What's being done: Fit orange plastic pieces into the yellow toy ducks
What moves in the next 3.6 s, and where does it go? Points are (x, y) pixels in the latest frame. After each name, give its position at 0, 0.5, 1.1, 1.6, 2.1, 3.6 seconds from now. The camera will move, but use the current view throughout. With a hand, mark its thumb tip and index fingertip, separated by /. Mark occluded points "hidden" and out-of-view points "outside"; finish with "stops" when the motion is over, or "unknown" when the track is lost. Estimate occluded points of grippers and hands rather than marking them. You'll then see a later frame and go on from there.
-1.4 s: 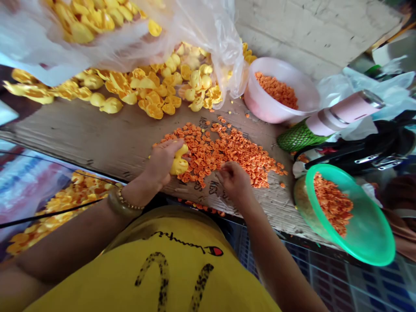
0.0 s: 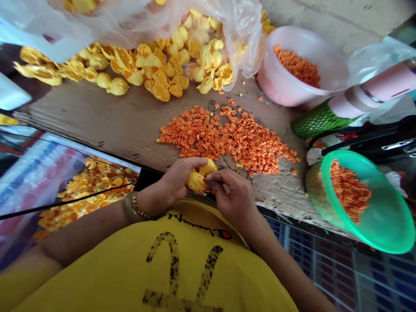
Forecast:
yellow toy duck: (200, 177) (198, 171) (198, 158) hidden hidden hidden
yellow toy duck: hidden hidden hidden hidden (193, 130) (171, 143)
left hand: (209, 162)/(211, 167) (205, 158)/(206, 160) (202, 151)/(200, 169) (137, 184)/(143, 185) (201, 139)/(200, 124) (171, 137)/(164, 134)
right hand: (212, 181)/(204, 183) (213, 178)/(209, 179) (188, 176)/(190, 191) (174, 98)/(172, 88) (210, 128)/(207, 130) (338, 89)/(386, 98)

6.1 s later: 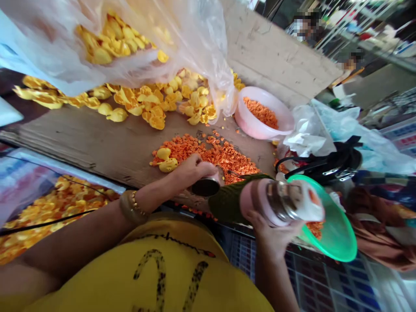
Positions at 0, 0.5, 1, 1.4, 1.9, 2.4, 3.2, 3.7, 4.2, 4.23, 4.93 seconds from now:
pink thermos with green knitted sleeve: hidden (268, 253) (262, 249) (256, 246) (263, 253) (242, 241) (239, 243) (241, 245) (244, 247) (244, 248) (244, 244)
pink thermos cup lid with steel lining: (205, 180) (208, 200) (210, 198) (211, 197) stops
white thermos stopper: hidden (324, 255) (286, 234) (284, 193) (187, 227) (196, 249) (205, 238) stops
left hand: (217, 168)/(207, 170) (223, 188)/(220, 191) (299, 258)/(301, 226) (303, 194)/(269, 191) (207, 215)/(193, 219) (218, 247)/(216, 240) (229, 231)/(229, 233) (228, 232)/(227, 233) (229, 231)/(219, 233) (229, 231)/(219, 233) (228, 228)/(232, 227)

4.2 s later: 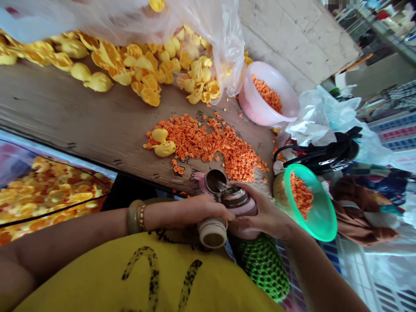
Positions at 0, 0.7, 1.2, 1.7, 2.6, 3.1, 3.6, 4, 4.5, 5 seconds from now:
pink thermos with green knitted sleeve: (251, 237) (249, 234) (245, 220) (241, 226) (234, 236) (297, 180) (290, 132) (287, 133) (292, 133) (292, 133)
white thermos stopper: (213, 232) (212, 229) (207, 191) (249, 188) (248, 213) (372, 154) (327, 115) (327, 116) (332, 115) (332, 115)
left hand: (235, 221)/(224, 222) (235, 217)/(237, 216) (221, 169)/(225, 179) (264, 202)/(266, 177) (255, 220)/(268, 207) (231, 180)/(239, 144) (205, 186)/(212, 182) (195, 180)/(202, 176) (205, 172)/(204, 179) (209, 171)/(200, 179)
right hand: (233, 223)/(227, 188) (232, 221)/(228, 183) (238, 223)/(252, 172) (231, 232)/(251, 173) (220, 240)/(246, 185) (320, 169)/(348, 146) (296, 116)/(324, 121) (310, 117)/(344, 131) (205, 204)/(244, 173) (201, 194)/(241, 166)

